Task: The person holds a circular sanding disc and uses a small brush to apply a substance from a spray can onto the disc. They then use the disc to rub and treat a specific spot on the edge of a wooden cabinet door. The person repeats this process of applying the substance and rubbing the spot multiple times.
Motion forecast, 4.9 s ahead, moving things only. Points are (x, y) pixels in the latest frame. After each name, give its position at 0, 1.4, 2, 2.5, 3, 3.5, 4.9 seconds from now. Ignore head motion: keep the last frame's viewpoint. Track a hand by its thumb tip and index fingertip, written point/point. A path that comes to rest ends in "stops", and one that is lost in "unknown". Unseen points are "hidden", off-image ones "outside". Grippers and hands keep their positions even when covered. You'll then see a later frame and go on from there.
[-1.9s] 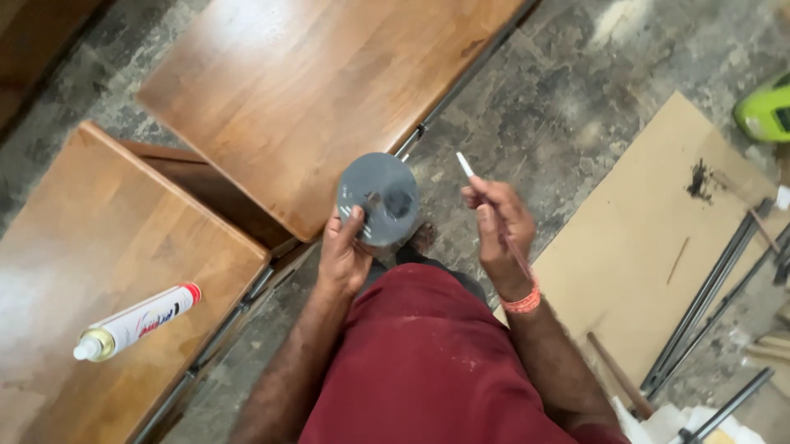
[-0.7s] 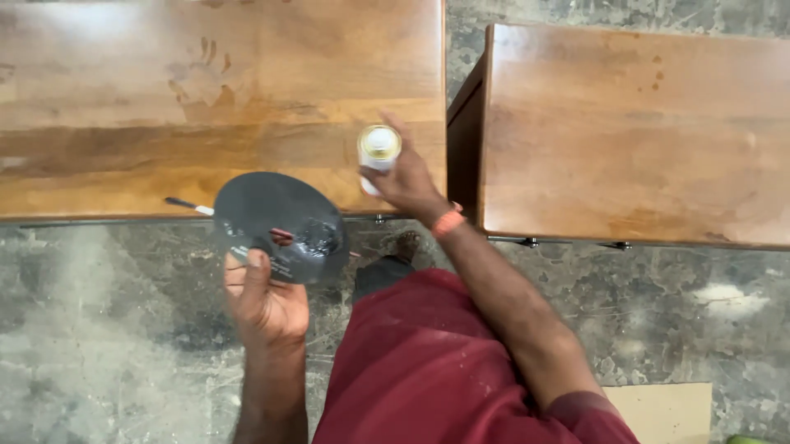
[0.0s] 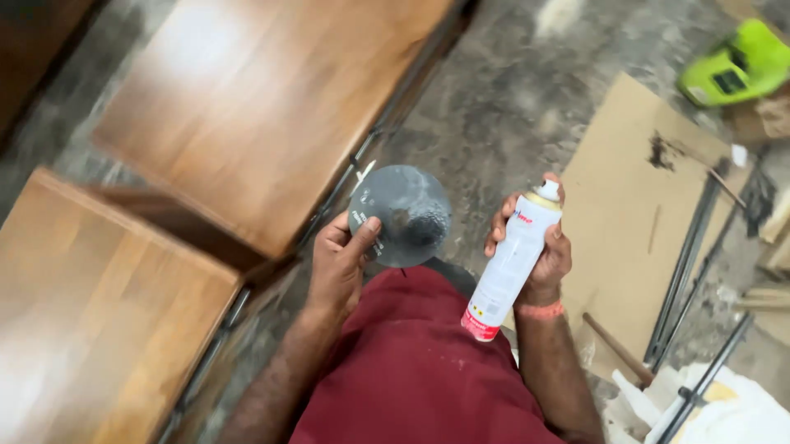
dark gray sanding disc: (400, 216) (628, 192) (640, 214) (638, 210) (634, 201) (484, 150) (476, 135)
thin red-handled paintbrush: (351, 200) (606, 185) (618, 205) (617, 203) (610, 194) (454, 149) (457, 146)
white and red spray can: (511, 264) (663, 289) (647, 294) (650, 292) (645, 290) (623, 173) outside
left hand: (378, 224)/(383, 213) (616, 190)/(617, 188) (627, 212)/(629, 209) (624, 210)/(627, 206) (616, 201)/(618, 197) (465, 166)/(467, 155) (440, 143)/(453, 138)
right hand: (558, 228)/(549, 172) (671, 262)/(718, 254) (640, 260)/(683, 251) (643, 259)/(686, 249) (638, 259)/(681, 250) (604, 172)/(689, 146) (462, 186)/(466, 158)

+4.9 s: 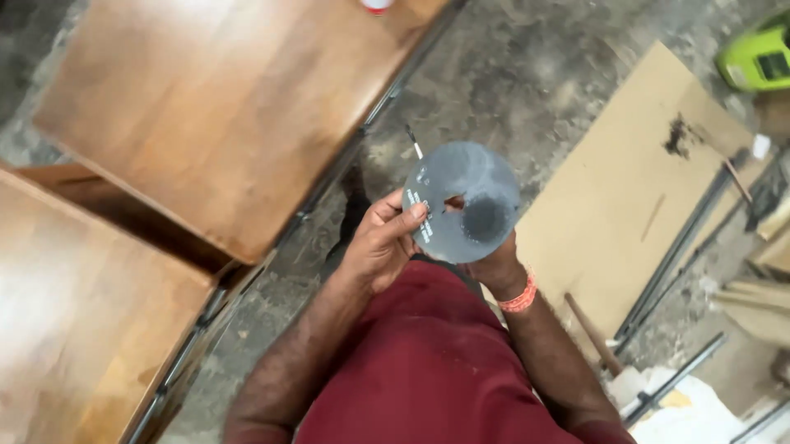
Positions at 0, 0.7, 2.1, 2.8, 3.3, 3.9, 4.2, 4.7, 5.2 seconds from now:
dark gray sanding disc: (459, 202) (431, 229) (225, 233) (221, 212) (225, 212) (223, 211) (224, 213) (224, 212) (237, 201)
thin red-handled paintbrush: (439, 200) (571, 292) (411, 243) (352, 242) (346, 243) (344, 243) (342, 241) (347, 237) (396, 219)
left hand: (417, 209)/(434, 200) (416, 247)/(413, 228) (219, 249)/(212, 235) (208, 229)/(211, 217) (212, 228)/(216, 219) (211, 229)/(215, 219) (212, 229)/(216, 219) (212, 228)/(216, 218) (224, 217)/(227, 209)
right hand: (443, 235)/(449, 206) (570, 279)/(585, 273) (398, 240)/(403, 236) (337, 234)/(341, 232) (330, 234)/(334, 232) (328, 236)/(333, 233) (327, 234)/(332, 231) (333, 230)/(337, 228) (382, 207)/(386, 208)

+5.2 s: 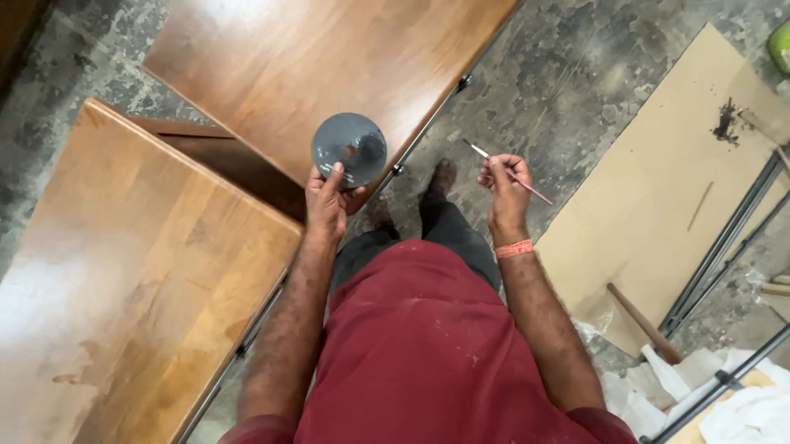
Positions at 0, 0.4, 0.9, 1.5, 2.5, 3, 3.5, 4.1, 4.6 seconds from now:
thin red-handled paintbrush: (507, 171) (531, 117) (526, 96) stops
right hand: (493, 159)/(496, 160) (518, 106)/(521, 107) (512, 90)/(515, 91) (507, 87)/(510, 87) stops

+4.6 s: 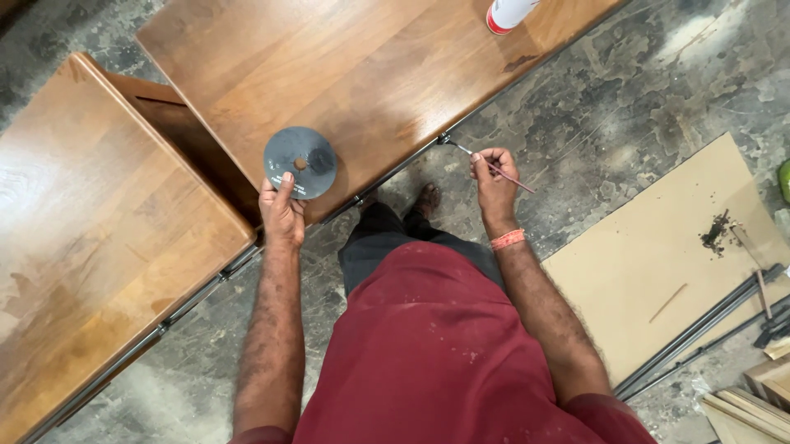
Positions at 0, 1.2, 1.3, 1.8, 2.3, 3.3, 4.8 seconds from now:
dark gray sanding disc: (300, 163) (623, 114) (656, 106) outside outside outside outside
thin red-handled paintbrush: (490, 165) (733, 221) (774, 190) outside outside outside outside
left hand: (288, 175)/(286, 166) (600, 114)/(599, 107) (638, 100)/(636, 95) outside outside outside outside
right hand: (476, 155)/(479, 157) (723, 187)/(744, 183) (757, 156)/outside outside outside outside outside

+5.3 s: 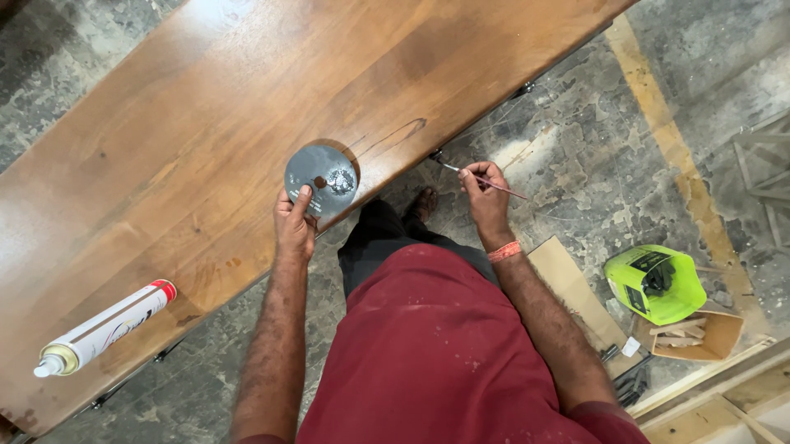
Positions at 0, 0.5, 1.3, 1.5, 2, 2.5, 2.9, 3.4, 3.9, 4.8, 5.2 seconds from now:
dark gray sanding disc: (320, 181) (320, 181) (319, 181) (320, 181) (319, 181) (322, 179) (421, 150) (475, 131) (388, 147) stops
thin red-handled paintbrush: (481, 180) (482, 178) (482, 178) (480, 181) (485, 176) (507, 183) (545, 202) (629, 179) (607, 116) (590, 105) (589, 105)
left hand: (306, 188)/(305, 181) (306, 188)/(305, 182) (305, 188)/(303, 180) (306, 188)/(304, 181) (306, 188)/(304, 180) (309, 188)/(307, 179) (401, 157)/(401, 141) (460, 137)/(457, 127) (378, 159)/(372, 151) stops
right hand: (464, 170)/(466, 170) (468, 168)/(471, 168) (467, 168)/(469, 168) (464, 171)/(465, 170) (471, 167)/(473, 167) (490, 176)/(492, 176) (540, 192)/(544, 190) (596, 169)/(611, 161) (589, 108)/(588, 107) (572, 97)/(574, 98) (570, 96)/(573, 98)

